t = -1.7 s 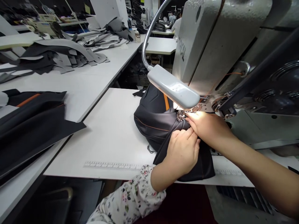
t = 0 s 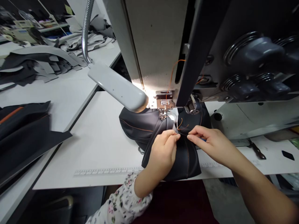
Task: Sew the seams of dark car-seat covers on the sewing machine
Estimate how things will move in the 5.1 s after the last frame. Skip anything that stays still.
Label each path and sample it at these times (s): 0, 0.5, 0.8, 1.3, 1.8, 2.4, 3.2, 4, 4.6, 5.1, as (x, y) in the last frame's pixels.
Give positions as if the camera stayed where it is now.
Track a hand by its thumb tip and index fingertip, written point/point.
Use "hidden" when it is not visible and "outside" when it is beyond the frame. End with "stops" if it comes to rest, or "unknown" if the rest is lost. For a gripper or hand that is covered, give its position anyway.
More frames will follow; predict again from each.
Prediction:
dark car-seat cover with orange stripe: (164, 134) (164, 134) (166, 134) (164, 134) (163, 134) (165, 135) (166, 134) (166, 135) (166, 134) (164, 142)
blue thread snips: (192, 136) (197, 135) (193, 132) (190, 130) (190, 132) (191, 131) (188, 130) (192, 136) (194, 138) (279, 150)
left hand: (175, 139)/(180, 138) (184, 144)/(187, 146) (184, 147)/(183, 154) (185, 151)/(183, 157) (184, 149)/(187, 148) (177, 135)/(180, 137) (178, 137)/(179, 139) (176, 131)/(179, 133) (191, 144)/(193, 144) (135, 150)/(140, 166)
right hand: (188, 135)/(190, 141) (189, 134)/(192, 138) (189, 133)/(193, 137) (190, 131)/(198, 135) (190, 132)/(193, 138) (188, 132)/(180, 123) (183, 132)/(181, 132) (187, 136)/(187, 136) (186, 136)/(186, 138) (276, 149)/(279, 154)

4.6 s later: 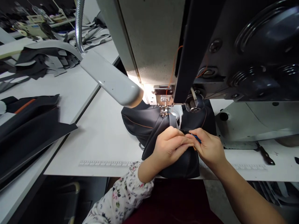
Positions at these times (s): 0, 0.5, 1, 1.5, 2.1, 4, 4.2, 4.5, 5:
dark car-seat cover with orange stripe: (167, 132) (165, 140) (156, 146) (169, 142) (170, 146) (170, 131) (168, 136) (163, 129) (163, 132)
blue thread snips: (196, 138) (291, 157) (261, 147) (261, 147) (261, 147) (261, 147) (261, 147) (261, 147) hidden
left hand: (192, 144)/(194, 144) (135, 146)/(140, 161) (130, 131)/(135, 131) (144, 125)/(136, 108) (150, 144)/(159, 140) (147, 138)/(163, 146) (143, 127)/(161, 133) (132, 105)/(140, 115) (142, 152)/(157, 149)
right hand: (187, 135)/(188, 137) (288, 155)/(291, 161) (195, 145)/(190, 125) (193, 122)/(189, 121) (182, 134)/(172, 136) unknown

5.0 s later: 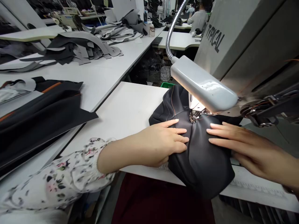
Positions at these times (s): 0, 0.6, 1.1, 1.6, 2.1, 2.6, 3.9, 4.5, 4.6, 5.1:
left hand: (172, 153)/(187, 153) (178, 145)/(182, 147) (174, 140)/(179, 145) (174, 128)/(186, 137) (180, 121)/(192, 128) (183, 165)/(196, 162) (184, 139)/(188, 139) (177, 130)/(191, 135) (177, 128)/(191, 134) (181, 134)/(188, 139)
right hand: (232, 151)/(210, 144) (215, 143)/(207, 145) (217, 140)/(209, 143) (214, 130)/(202, 127) (222, 153)/(215, 146) (211, 172)/(201, 177) (219, 151)/(204, 155) (213, 132)/(202, 136) (213, 130)/(202, 133) (210, 174)/(194, 164)

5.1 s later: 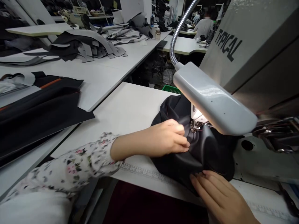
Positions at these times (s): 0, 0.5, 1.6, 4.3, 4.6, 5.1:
dark car-seat cover with orange stripe: (192, 144) (190, 145) (186, 143) (186, 138) (187, 137) (183, 137)
left hand: (180, 145)/(187, 151) (185, 146)/(191, 151) (191, 146)/(188, 148) (197, 145)/(195, 145) (188, 147)/(195, 143) (188, 145)/(192, 147)
right hand: (211, 195)/(193, 180) (183, 180)/(187, 154) (209, 153)/(193, 148) (192, 172)/(181, 155) (203, 217)/(185, 210) (207, 154)/(195, 142)

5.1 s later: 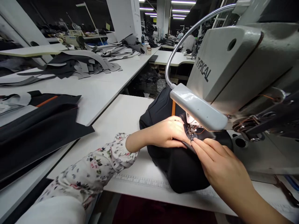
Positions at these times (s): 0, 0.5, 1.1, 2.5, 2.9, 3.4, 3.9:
dark car-seat cover with orange stripe: (182, 140) (182, 142) (180, 139) (179, 135) (177, 132) (172, 152) (175, 144)
left hand: (187, 147)/(191, 148) (184, 147)/(190, 147) (187, 147)/(192, 146) (164, 141)/(164, 126) (156, 140)/(152, 144) (162, 179)/(165, 163) (229, 207)/(195, 150)
right hand: (205, 153)/(193, 144) (207, 150)/(193, 141) (205, 144)/(194, 137) (180, 185)/(171, 181) (176, 167)/(174, 172) (193, 186)/(186, 172) unknown

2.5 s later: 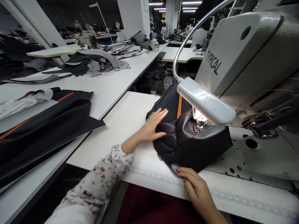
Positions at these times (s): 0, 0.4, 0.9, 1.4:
dark car-seat cover with orange stripe: (185, 132) (182, 129) (177, 147) (180, 139)
left hand: (169, 136)/(170, 122) (162, 136)/(157, 139) (167, 171)/(170, 156) (234, 204)/(201, 146)
right hand: (184, 180)/(175, 175) (180, 163)/(178, 167) (197, 181)/(191, 168) unknown

